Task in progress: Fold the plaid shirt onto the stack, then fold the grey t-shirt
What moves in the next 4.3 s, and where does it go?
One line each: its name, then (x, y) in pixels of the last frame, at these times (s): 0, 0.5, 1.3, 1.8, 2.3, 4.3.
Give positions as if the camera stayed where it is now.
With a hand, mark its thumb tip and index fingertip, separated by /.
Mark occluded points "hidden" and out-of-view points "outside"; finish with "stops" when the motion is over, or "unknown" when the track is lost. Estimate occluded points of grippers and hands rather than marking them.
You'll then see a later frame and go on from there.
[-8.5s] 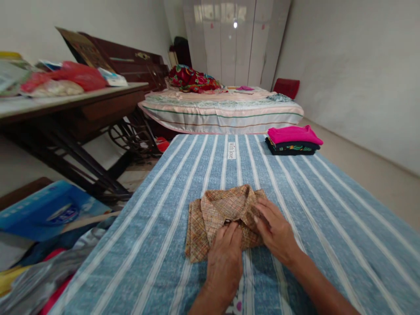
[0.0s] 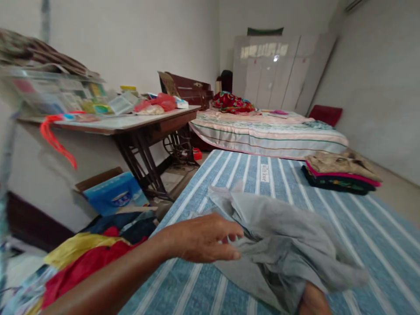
grey t-shirt: hidden hidden (230, 259) (241, 273) (212, 254) (283, 256)
left hand: (239, 261)/(249, 256) (243, 234)/(247, 211) (192, 210)/(190, 205) unknown

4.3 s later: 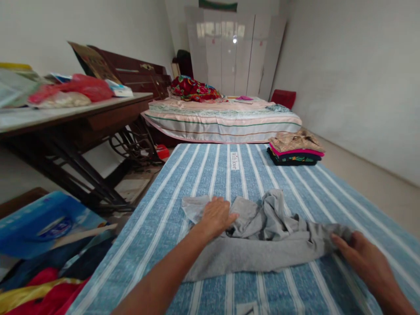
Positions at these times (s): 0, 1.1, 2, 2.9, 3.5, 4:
grey t-shirt: (259, 236) (248, 242) (225, 198) (222, 198) (225, 194) (230, 203)
left hand: (236, 215)/(229, 211) (223, 213)/(216, 213) (171, 120)/(168, 120) (192, 201)/(188, 208) (196, 228)/(196, 206) (184, 215)/(177, 218)

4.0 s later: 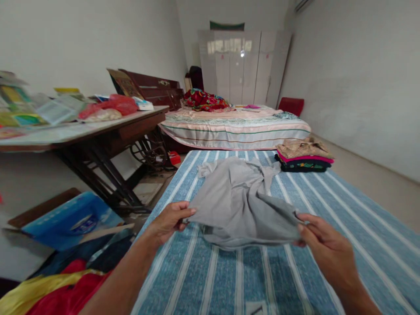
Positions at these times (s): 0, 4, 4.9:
grey t-shirt: (240, 203) (252, 226) (249, 224)
left hand: (199, 212)/(192, 216) (177, 272)/(168, 278) (174, 270)/(167, 268)
right hand: (298, 226)/(296, 217) (353, 270)/(363, 270) (269, 303)/(253, 297)

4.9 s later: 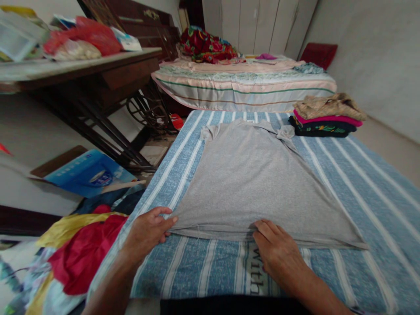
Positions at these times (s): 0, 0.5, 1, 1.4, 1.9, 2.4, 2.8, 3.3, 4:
left hand: (179, 217)/(172, 215) (177, 219)/(174, 211) (219, 247)/(226, 246) (221, 245)/(226, 252) (226, 247)/(227, 258) (227, 250)/(227, 261) (226, 251)/(229, 260) (227, 251)/(230, 259) (226, 249)/(229, 256)
right hand: (266, 244)/(252, 239) (262, 245)/(254, 250) (262, 244)/(256, 252) (262, 243)/(258, 252) (264, 249)/(256, 256) (262, 253)/(252, 252) (260, 247)/(253, 249) (260, 235)/(258, 244) (257, 243)/(254, 245)

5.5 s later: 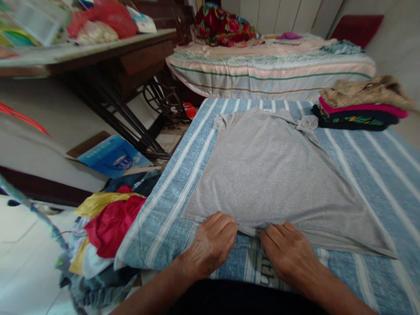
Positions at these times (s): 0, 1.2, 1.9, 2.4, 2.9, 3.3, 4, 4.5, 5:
grey t-shirt: (269, 173) (266, 175) (262, 170) (255, 164) (252, 161) (256, 163) stops
left hand: (234, 232)/(238, 238) (185, 209)/(181, 213) (227, 210)/(232, 204) (261, 220)/(268, 207) (265, 223)/(268, 204) (267, 224)/(269, 206) stops
right hand: (268, 241)/(263, 246) (271, 244)/(263, 250) (266, 242)/(261, 246) (271, 239)/(263, 236) (370, 235)/(374, 226) (392, 237)/(386, 232) (410, 255)/(392, 239) (373, 246)/(360, 233) (309, 241)/(296, 238)

